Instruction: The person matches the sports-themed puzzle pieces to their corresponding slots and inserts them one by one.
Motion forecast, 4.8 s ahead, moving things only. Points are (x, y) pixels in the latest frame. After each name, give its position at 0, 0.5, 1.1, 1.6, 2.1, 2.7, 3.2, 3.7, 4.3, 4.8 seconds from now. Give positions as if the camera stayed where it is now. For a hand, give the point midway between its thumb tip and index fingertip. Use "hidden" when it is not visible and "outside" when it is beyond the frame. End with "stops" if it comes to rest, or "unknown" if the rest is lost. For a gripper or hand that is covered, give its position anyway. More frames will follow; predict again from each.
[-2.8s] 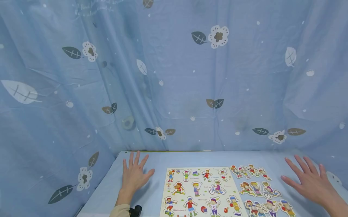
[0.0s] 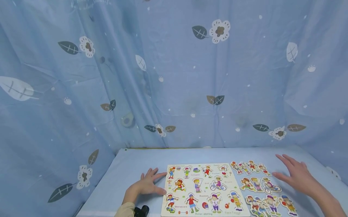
basketball player puzzle piece: (236, 167) (236, 167) (236, 167) (236, 167) (236, 167) (236, 166) (235, 166) (236, 166) (232, 165) (225, 165)
right hand: (274, 163) (264, 164) (251, 164) (240, 165) (234, 167) (233, 170) (233, 169) (234, 170) (229, 168) (222, 169)

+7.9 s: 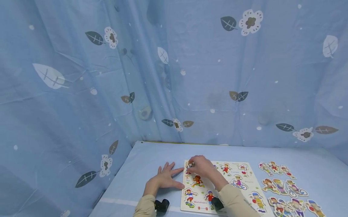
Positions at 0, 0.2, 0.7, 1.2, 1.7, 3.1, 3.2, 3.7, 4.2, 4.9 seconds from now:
right hand: (186, 168) (186, 169) (184, 170) (187, 169) (189, 164) (256, 161) (257, 162) (262, 168) stops

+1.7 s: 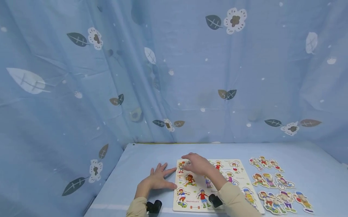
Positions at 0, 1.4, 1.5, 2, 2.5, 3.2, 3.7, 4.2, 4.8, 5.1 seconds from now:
badminton player puzzle piece: (256, 163) hidden hidden (256, 163) (256, 163) (256, 163) (255, 161) (253, 160) (245, 159) (239, 158)
right hand: (181, 164) (246, 157) (248, 158) (253, 163) (254, 166) (253, 165) (250, 164) (247, 163) (239, 161) (233, 161)

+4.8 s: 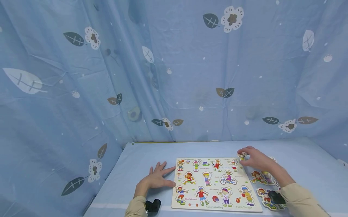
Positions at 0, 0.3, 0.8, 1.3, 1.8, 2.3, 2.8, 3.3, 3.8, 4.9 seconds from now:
badminton player puzzle piece: (243, 157) (237, 156) (228, 156) (218, 156) (209, 158) (202, 161) (197, 164) stops
right hand: (237, 159) (231, 159) (223, 158) (214, 157) (205, 160) (197, 163) (193, 166) stops

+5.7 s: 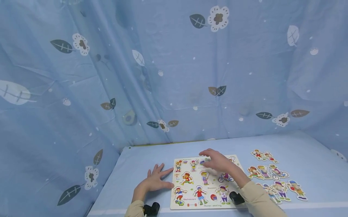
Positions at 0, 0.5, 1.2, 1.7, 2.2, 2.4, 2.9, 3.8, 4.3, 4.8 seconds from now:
red-shirted soccer player puzzle piece: (258, 154) (258, 154) (258, 154) (258, 154) (258, 154) (258, 154) (257, 153) (255, 152) (253, 152) (246, 152)
right hand: (200, 159) (212, 154) (231, 149) (244, 150) (250, 152) (252, 153) (253, 155) (251, 154) (248, 153) (242, 153)

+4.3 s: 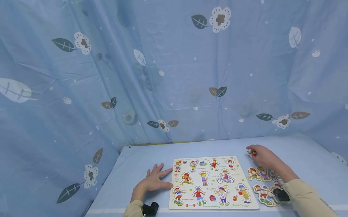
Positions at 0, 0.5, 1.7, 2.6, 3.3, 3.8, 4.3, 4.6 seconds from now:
red-shirted soccer player puzzle piece: (253, 153) (246, 153) (224, 156) (214, 161) stops
right hand: (248, 154) (242, 154) (220, 158) (209, 164) (207, 167) stops

